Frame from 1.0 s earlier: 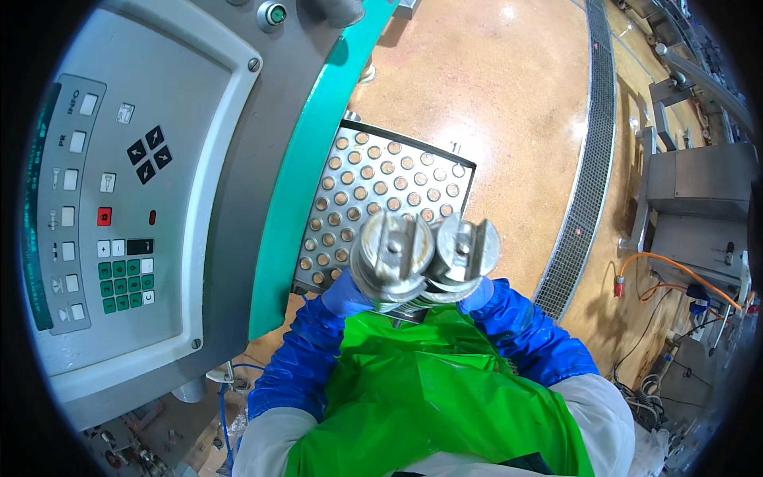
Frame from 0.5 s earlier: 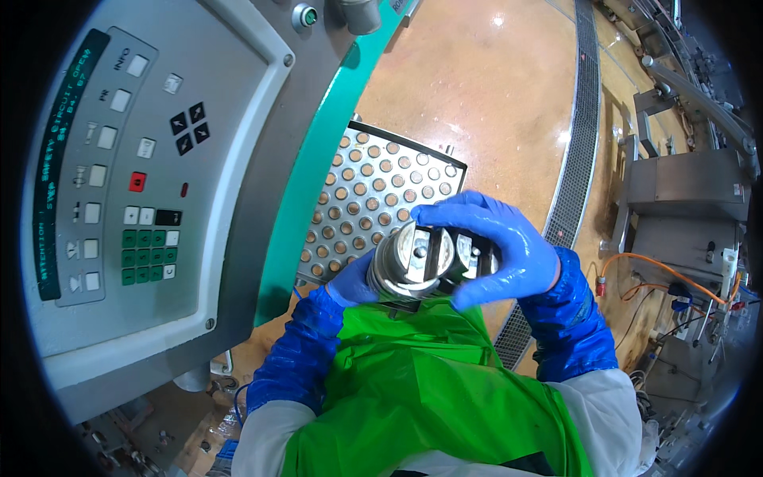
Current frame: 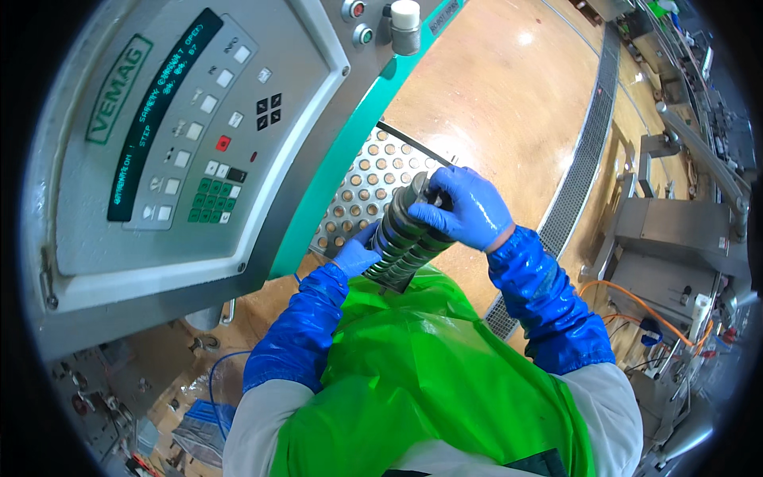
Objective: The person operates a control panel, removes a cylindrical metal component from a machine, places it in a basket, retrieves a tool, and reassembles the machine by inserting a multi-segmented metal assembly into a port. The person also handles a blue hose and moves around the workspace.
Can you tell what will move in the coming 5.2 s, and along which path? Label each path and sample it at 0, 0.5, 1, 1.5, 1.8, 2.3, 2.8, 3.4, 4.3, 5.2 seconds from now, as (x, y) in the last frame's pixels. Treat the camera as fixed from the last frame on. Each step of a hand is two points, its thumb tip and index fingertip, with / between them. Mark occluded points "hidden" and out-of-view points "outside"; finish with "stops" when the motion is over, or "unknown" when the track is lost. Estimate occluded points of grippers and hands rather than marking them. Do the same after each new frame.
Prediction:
pair of intermeshed steel feed screws: (409, 236) (422, 202) (415, 192) (412, 195) (404, 201) stops
left hand: (388, 248)/(388, 226) (413, 240)/(380, 203) (414, 225)/(378, 195) (406, 233)/(371, 204) (367, 293)/(331, 276) (323, 345)/(300, 340) (359, 427)/(359, 427) (343, 396)/(341, 395) unknown
right hand: (415, 213)/(437, 194) (437, 137)/(454, 135) (428, 134)/(437, 137) (428, 136)/(433, 136) (455, 140)/(460, 138) (483, 156)/(486, 153) (453, 168)/(456, 157) (484, 188)/(477, 174) (593, 131)/(592, 138) outside

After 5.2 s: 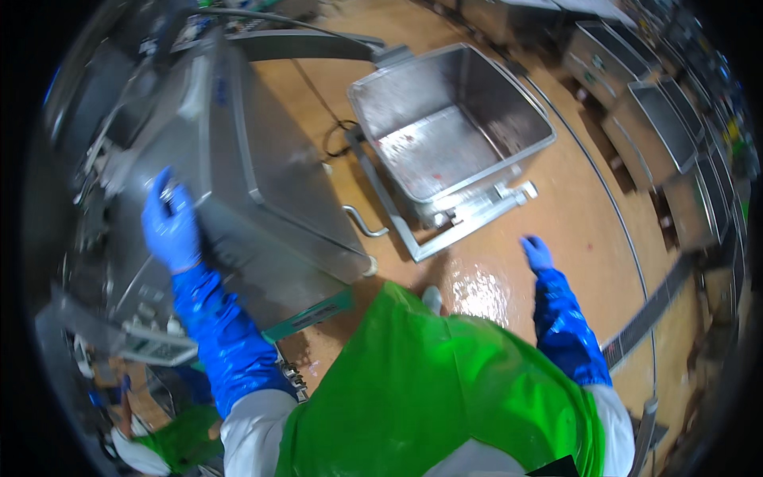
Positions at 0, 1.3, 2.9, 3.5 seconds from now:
left hand: (174, 189)/(162, 173) (317, 264)/(299, 253) (685, 256)/(683, 262) (697, 227)/(696, 231)
right hand: (520, 244)/(522, 243) (560, 150)/(555, 144) (538, 141)/(528, 138) (535, 143)/(520, 140)

